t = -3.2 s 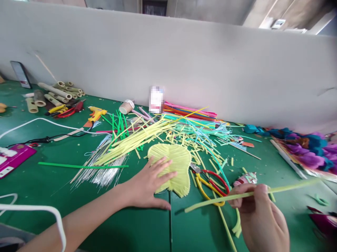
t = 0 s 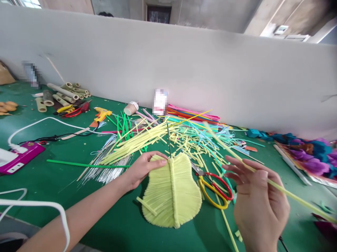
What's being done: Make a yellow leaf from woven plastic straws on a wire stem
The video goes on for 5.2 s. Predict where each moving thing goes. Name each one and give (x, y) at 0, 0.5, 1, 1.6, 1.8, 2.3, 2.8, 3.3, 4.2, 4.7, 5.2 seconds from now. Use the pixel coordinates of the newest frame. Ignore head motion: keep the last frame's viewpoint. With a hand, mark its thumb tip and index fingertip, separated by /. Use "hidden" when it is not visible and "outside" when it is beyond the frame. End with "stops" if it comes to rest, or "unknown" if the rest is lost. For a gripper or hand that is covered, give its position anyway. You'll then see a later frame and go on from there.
yellow woven leaf on wire stem: (172, 192) (172, 191) (178, 169) (177, 170) (177, 168) (182, 183) (179, 174) (180, 172) (186, 179) stops
long yellow fuzzy straw: (258, 174) (228, 185) (219, 170) (218, 171) (247, 170) (278, 200) (260, 200) (241, 200) (219, 194) (227, 178) (200, 191)
short yellow straw offcut: (146, 206) (142, 197) hidden hidden hidden (155, 192) (153, 184) (156, 185) (159, 187) stops
left hand: (167, 162)/(167, 160) (179, 165)/(175, 161) (193, 161)/(185, 158) (189, 162)/(182, 160) (189, 160)/(180, 158) (189, 166)/(180, 164) (186, 160)/(179, 155) (187, 160)/(182, 155) (197, 165)/(191, 163) (191, 158)/(186, 159) (193, 157)/(187, 159)
right hand: (253, 170)/(239, 164) (181, 157)/(180, 163) (192, 150)/(191, 153) (190, 150)/(190, 152) (233, 149)/(222, 136) (263, 198)/(258, 190) unknown

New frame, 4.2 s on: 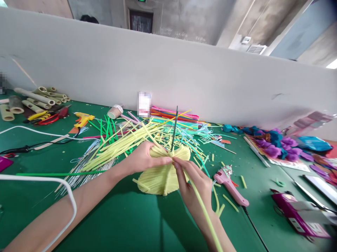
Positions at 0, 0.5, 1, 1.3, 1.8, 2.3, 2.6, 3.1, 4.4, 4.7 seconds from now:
yellow woven leaf on wire stem: (164, 174) (166, 174) (164, 175) (166, 180) (161, 199) (163, 209) (160, 201) (157, 203) (159, 192) (159, 191)
long yellow fuzzy straw: (191, 182) (197, 167) (176, 182) (177, 178) (174, 196) (179, 176) (178, 179) (178, 181) (171, 165) (169, 161)
short yellow straw offcut: (140, 184) (141, 186) (142, 187) (140, 190) (130, 197) (127, 202) (129, 189) (125, 192) (132, 194) (134, 195)
left hand: (173, 159)/(169, 159) (169, 154)/(166, 156) (170, 153)/(167, 155) (172, 158)/(170, 161) (172, 169)/(168, 173) (173, 173)/(164, 178) (172, 175)/(165, 179) (174, 180)/(161, 182) (163, 168)/(164, 163) (166, 166)/(167, 163)
right hand: (177, 166)/(172, 160) (215, 155)/(218, 150) (181, 159)/(184, 166) (185, 150)/(190, 151) (177, 155)/(180, 162) (189, 144)/(188, 149) (191, 144)/(191, 142) (163, 151)/(166, 160) (171, 166)/(167, 166) (171, 160)/(172, 156)

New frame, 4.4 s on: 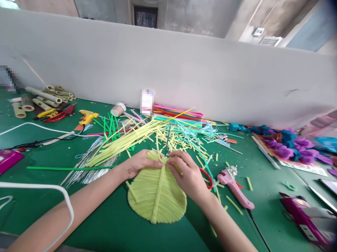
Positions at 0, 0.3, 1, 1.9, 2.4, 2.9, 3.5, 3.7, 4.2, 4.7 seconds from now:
yellow woven leaf on wire stem: (158, 190) (159, 189) (159, 185) (165, 159) (165, 158) (166, 158) (166, 158) (166, 158) (166, 158) (165, 163)
long yellow fuzzy straw: (171, 164) (169, 160) (167, 157) (169, 150) (170, 147) (171, 144) (172, 145) (172, 144) (172, 146) (170, 147)
short yellow straw offcut: (132, 191) (133, 192) (133, 191) (143, 177) stops
left hand: (163, 166)/(165, 161) (166, 164)/(167, 161) (166, 159)/(163, 155) (167, 153)/(166, 149) (169, 150)/(167, 147) (171, 147)/(168, 144) (171, 147)/(169, 144) (171, 143)/(167, 144) (171, 150)/(168, 145) (169, 152)/(167, 148)
right hand: (171, 164)/(167, 165) (172, 158)/(172, 155) (170, 160)/(170, 162) (174, 154)/(173, 152) (174, 150)/(172, 148) (174, 143)/(174, 143) (172, 150)/(175, 147) (175, 146)/(175, 144) (174, 152)/(176, 146) (176, 148)/(175, 148)

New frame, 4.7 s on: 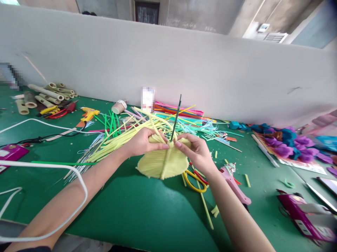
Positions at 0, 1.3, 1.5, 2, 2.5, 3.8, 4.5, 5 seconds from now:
yellow woven leaf on wire stem: (164, 158) (154, 170) (153, 169) (153, 168) (153, 170) (153, 178) (152, 176) (151, 182)
long yellow fuzzy straw: (170, 143) (153, 187) (155, 176) (158, 183) (157, 186) (155, 198) (155, 201) (153, 208)
left hand: (169, 148)/(167, 144) (157, 189)/(158, 190) (158, 184)/(161, 183) (159, 188)/(160, 186) (152, 183)/(149, 186) (121, 215)/(137, 201) (145, 209)/(149, 208) (124, 236)/(119, 240)
right hand: (175, 144)/(175, 144) (163, 187)/(161, 190) (162, 183)/(162, 187) (159, 187)/(159, 189) (163, 182)/(164, 186) (180, 220)/(172, 211) (169, 218)/(163, 206) (170, 219)/(173, 223)

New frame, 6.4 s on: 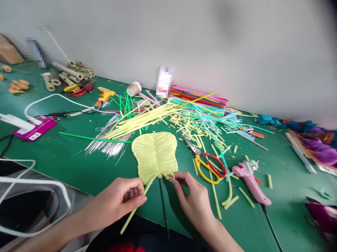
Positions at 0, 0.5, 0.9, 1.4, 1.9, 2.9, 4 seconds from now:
yellow woven leaf on wire stem: (155, 155) (153, 154) (156, 150) (161, 144) (171, 127) (166, 120) (152, 120)
long yellow fuzzy straw: (150, 183) (147, 180) (145, 177) (147, 167) (155, 154) (159, 152) (192, 139)
left hand: (147, 196)/(138, 204) (140, 184)/(132, 195) (144, 151)/(144, 145) (156, 145)/(157, 143) (161, 130)/(165, 129) (170, 134)/(168, 123) (169, 137)/(165, 126)
right hand: (175, 180)/(173, 179) (168, 177)/(166, 178) (171, 169)/(172, 171) (177, 169)/(175, 170) (197, 161)/(203, 151) (222, 159)/(227, 155) (194, 151)/(191, 151)

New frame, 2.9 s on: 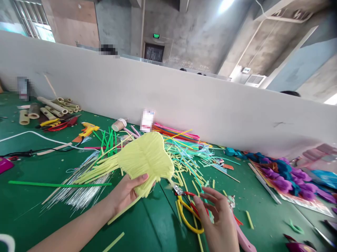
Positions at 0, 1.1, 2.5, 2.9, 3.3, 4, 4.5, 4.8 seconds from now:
yellow woven leaf on wire stem: (146, 159) (132, 160) (134, 155) (133, 154) (134, 156) (145, 161) (148, 164) (147, 165)
long yellow fuzzy straw: (138, 198) (169, 181) (141, 205) (150, 193) (149, 212) (149, 203) (153, 204) (152, 204)
left hand: (149, 175)/(148, 162) (148, 178)/(145, 164) (140, 167)/(138, 156) (142, 170)/(139, 156) (145, 176)/(146, 165) (147, 182)/(148, 166) (152, 185)/(151, 167) (153, 186)/(151, 167)
right hand: (198, 200)/(201, 194) (171, 195)/(169, 194) (132, 231)/(134, 238) (150, 203)/(147, 188) (155, 195)/(151, 199) (175, 188)/(167, 183) (175, 188)/(173, 194) (172, 190)/(171, 193)

